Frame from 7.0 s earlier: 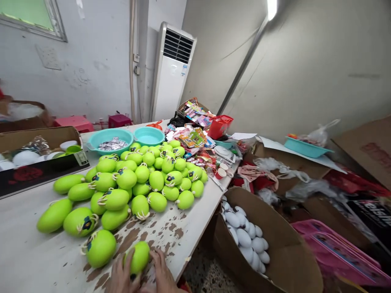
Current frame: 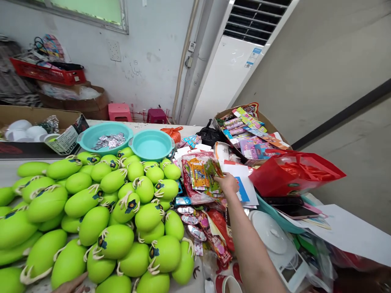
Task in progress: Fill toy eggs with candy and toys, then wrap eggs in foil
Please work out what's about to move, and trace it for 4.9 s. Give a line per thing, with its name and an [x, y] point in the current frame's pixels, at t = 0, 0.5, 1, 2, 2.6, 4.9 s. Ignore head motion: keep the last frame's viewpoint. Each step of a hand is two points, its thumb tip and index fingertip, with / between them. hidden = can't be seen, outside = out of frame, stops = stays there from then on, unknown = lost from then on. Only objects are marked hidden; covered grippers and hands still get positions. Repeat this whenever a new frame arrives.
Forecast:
stack of green and orange snack packets: [214, 175] [236, 174] outside outside hidden outside
right hand: [215, 177]/[222, 174] [231, 174]/[237, 175] outside/[224, 288] outside unknown

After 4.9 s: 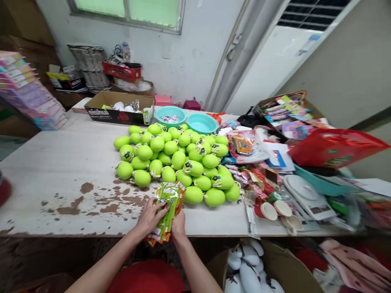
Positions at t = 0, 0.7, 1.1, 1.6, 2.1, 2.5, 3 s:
stack of green and orange snack packets: [167, 212] [156, 203] [141, 216] [152, 212] [123, 210] [89, 203] [96, 196]
left hand: [165, 208]/[165, 204] [148, 211]/[150, 199] [126, 212]/[128, 205] [123, 207]/[127, 201] [89, 206]/[91, 199] [53, 204]/[57, 197] [100, 198]/[99, 194]
right hand: [167, 207]/[168, 204] [149, 209]/[158, 204] [144, 215]/[149, 206] [158, 212]/[162, 205] [128, 211]/[133, 204] [96, 201]/[103, 196] [97, 197]/[102, 195]

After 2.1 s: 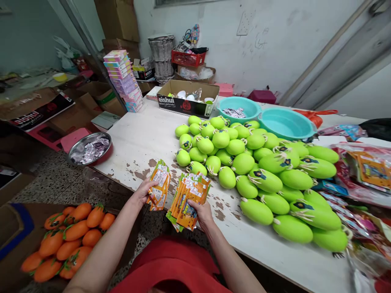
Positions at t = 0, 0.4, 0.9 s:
stack of green and orange snack packets: [184, 197] [157, 178] [159, 173]
left hand: [161, 183]/[161, 176] [137, 170]/[138, 165] [163, 176]/[161, 172]
right hand: [188, 200]/[191, 194] [162, 179]/[165, 176] [160, 174]/[163, 173]

